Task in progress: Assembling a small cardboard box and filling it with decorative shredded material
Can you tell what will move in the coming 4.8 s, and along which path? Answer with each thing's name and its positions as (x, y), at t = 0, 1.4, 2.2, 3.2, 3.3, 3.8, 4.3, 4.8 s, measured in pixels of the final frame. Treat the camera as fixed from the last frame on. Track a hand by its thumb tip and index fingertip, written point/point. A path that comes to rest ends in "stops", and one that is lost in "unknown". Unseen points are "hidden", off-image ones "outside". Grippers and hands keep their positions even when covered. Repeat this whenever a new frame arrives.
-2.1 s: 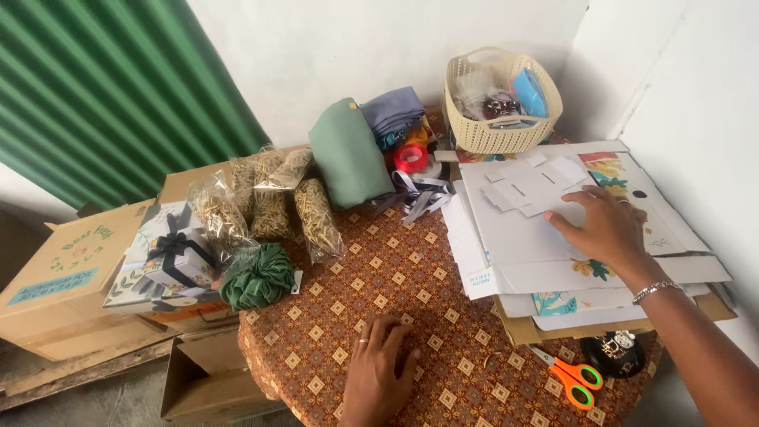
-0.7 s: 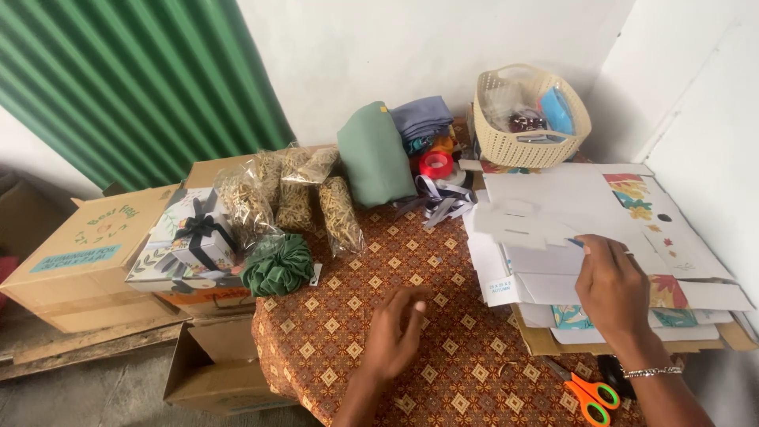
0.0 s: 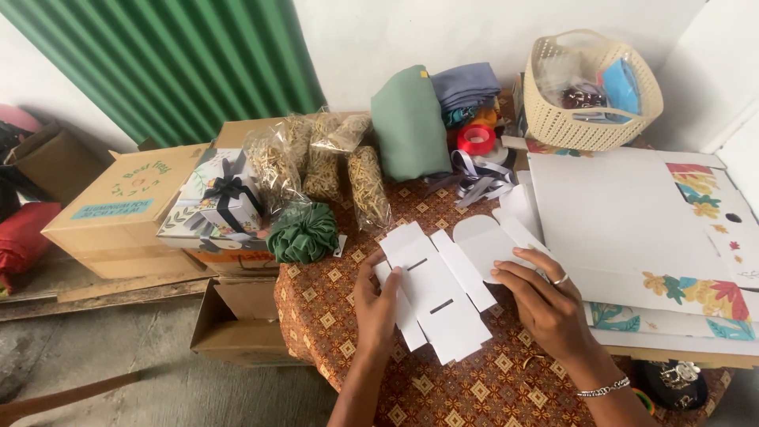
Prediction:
small white foldable cardboard box: (448, 279) (429, 292) stops
left hand: (399, 271)/(388, 252) (381, 313)/(375, 289) (385, 320)/(394, 314) (402, 330)/(401, 325) (402, 333)/(403, 327) (432, 343)/(399, 294) (428, 335)/(413, 312) (418, 324)/(411, 316)
right hand: (509, 280)/(494, 270) (492, 336)/(473, 311) (473, 367)/(461, 331) (472, 332)/(475, 321) (474, 329)/(476, 322) (471, 324)/(470, 317) (470, 320)/(472, 317) (469, 320)/(464, 315)

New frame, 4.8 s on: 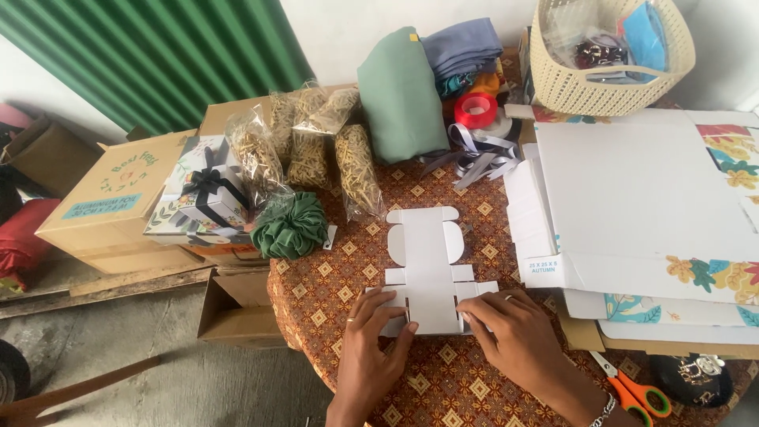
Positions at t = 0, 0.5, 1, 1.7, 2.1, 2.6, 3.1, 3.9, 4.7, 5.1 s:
left hand: (412, 324)/(404, 314) (415, 325)/(393, 319) (398, 309)/(392, 298) (398, 305)/(395, 282) (392, 300)/(404, 281) (394, 296)/(404, 287) (399, 297)/(396, 279) (394, 295)/(390, 286) (400, 299)/(412, 274) (397, 299)/(395, 300)
right hand: (469, 316)/(462, 311) (460, 321)/(462, 315) (458, 323)/(464, 290) (456, 318)/(468, 264) (456, 319)/(465, 268) (456, 321)/(461, 282) (456, 320)/(461, 302) (457, 319)/(460, 310) (457, 323)/(460, 312) (458, 320)/(462, 294)

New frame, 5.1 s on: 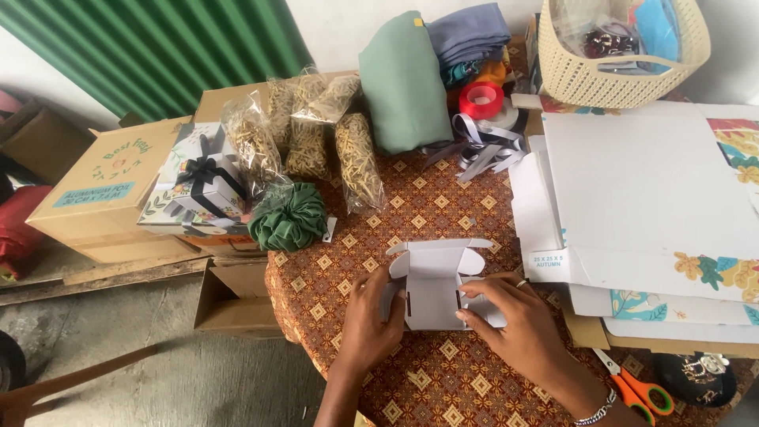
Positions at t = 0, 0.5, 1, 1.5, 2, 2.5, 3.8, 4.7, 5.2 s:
small white foldable cardboard box: (432, 287) (432, 285) (426, 276) (415, 268) (424, 277) (427, 278) (430, 281) stops
left hand: (398, 294)/(396, 295) (448, 352)/(403, 250) (441, 331)/(389, 249) (433, 319)/(373, 248) (439, 331)/(385, 249) (442, 333)/(391, 252) (444, 336)/(397, 252) (441, 338)/(376, 247) (441, 336)/(391, 261)
right hand: (460, 316)/(464, 290) (463, 317)/(465, 285) (470, 306)/(471, 276) (475, 300)/(490, 249) (468, 306)/(481, 253) (474, 306)/(477, 256) (469, 307)/(469, 284) (468, 307)/(476, 275) (468, 306)/(475, 276)

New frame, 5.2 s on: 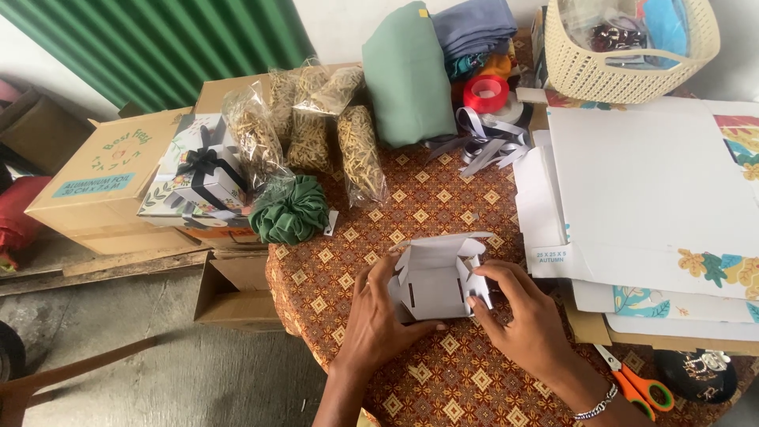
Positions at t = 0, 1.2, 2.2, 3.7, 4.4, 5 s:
small white foldable cardboard box: (434, 280) (431, 281) (436, 284) (451, 263) (458, 270) (455, 270)
left hand: (443, 330)/(395, 255) (443, 331)/(393, 247) (447, 332)/(396, 238) (451, 335)/(436, 315) (433, 329)/(447, 302) (445, 328)/(439, 315)
right hand: (471, 301)/(479, 271) (461, 316)/(464, 270) (480, 329)/(456, 296) (475, 316)/(456, 300) (468, 321)/(447, 300) (460, 327)/(443, 291)

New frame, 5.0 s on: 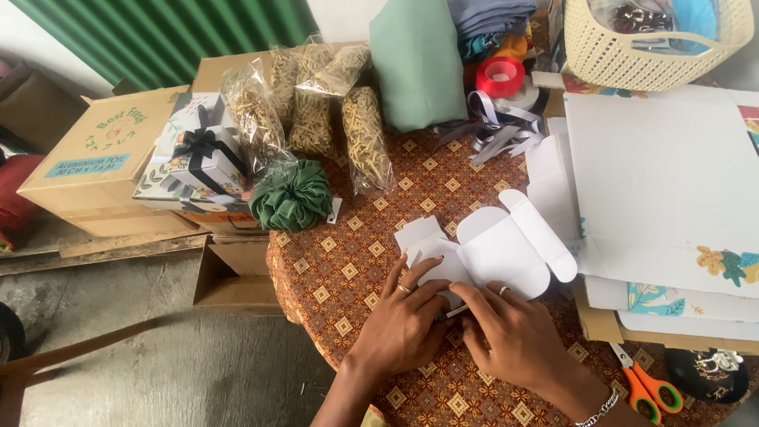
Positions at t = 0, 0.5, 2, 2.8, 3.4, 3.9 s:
small white foldable cardboard box: (465, 262) (464, 263) (458, 266) (446, 256) (446, 266) (448, 277)
left hand: (453, 322)/(446, 308) (451, 318)/(446, 310) (404, 287)/(407, 265) (415, 281)/(402, 248) (424, 293)/(419, 290) (428, 290)/(422, 286)
right hand: (468, 321)/(452, 284) (471, 310)/(466, 307) (456, 329)/(479, 297) (493, 298)/(486, 276) (470, 319)/(478, 248) (462, 320)/(476, 255)

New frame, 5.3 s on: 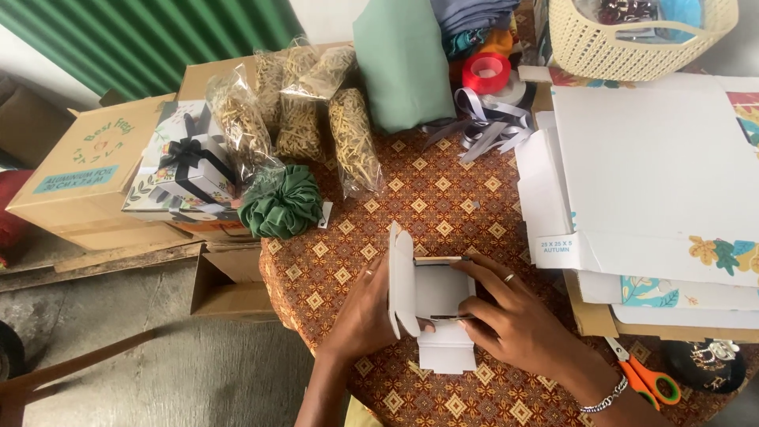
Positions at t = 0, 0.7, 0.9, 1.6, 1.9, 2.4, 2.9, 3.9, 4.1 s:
right hand: (459, 322)/(468, 316) (464, 324)/(460, 312) (464, 322)/(464, 315) (468, 319)/(467, 320) (467, 323)/(451, 304) (468, 324)/(458, 315) (467, 322)/(456, 311) (468, 323)/(462, 322) (474, 330)/(456, 316)

